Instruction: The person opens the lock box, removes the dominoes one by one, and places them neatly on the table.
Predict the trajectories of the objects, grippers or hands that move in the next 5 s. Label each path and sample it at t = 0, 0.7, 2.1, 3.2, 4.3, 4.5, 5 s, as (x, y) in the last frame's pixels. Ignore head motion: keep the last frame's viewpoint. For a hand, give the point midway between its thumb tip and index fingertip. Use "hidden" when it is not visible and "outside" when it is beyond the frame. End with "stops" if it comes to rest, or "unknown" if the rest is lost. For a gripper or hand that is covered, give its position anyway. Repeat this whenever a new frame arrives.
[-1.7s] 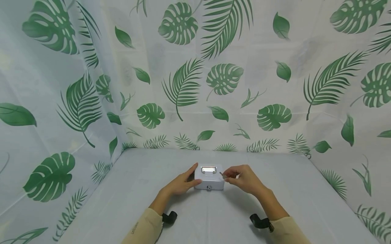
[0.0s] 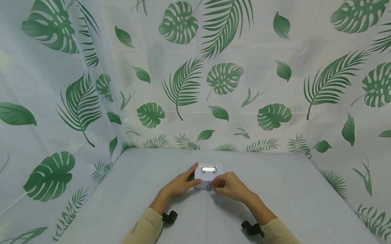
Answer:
small silver keys on a ring: (211, 186) (212, 188) (211, 191) (209, 193) stops
right hand: (220, 188) (220, 190) (219, 192) (216, 194) stops

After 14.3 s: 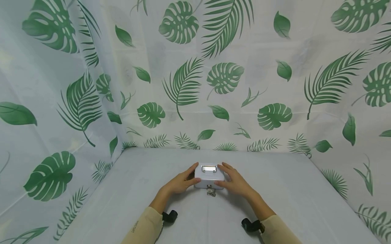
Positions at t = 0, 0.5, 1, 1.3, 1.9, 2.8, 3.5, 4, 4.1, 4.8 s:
right hand: (223, 173) (223, 173) (224, 174) (225, 174) (225, 172) (225, 167) (225, 164) (225, 163) (225, 163) (226, 158)

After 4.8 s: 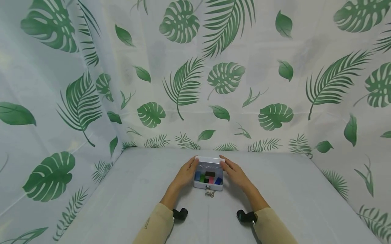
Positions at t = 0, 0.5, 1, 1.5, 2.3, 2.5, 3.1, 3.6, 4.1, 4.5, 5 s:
left hand: (204, 156) (203, 156) (203, 155) (202, 155) (203, 155) (203, 155) (202, 157) (206, 167) (205, 173) (206, 172) unknown
right hand: (227, 158) (228, 154) (229, 154) (230, 154) (229, 154) (229, 155) (230, 157) (231, 158) (225, 162) (221, 164) (221, 170)

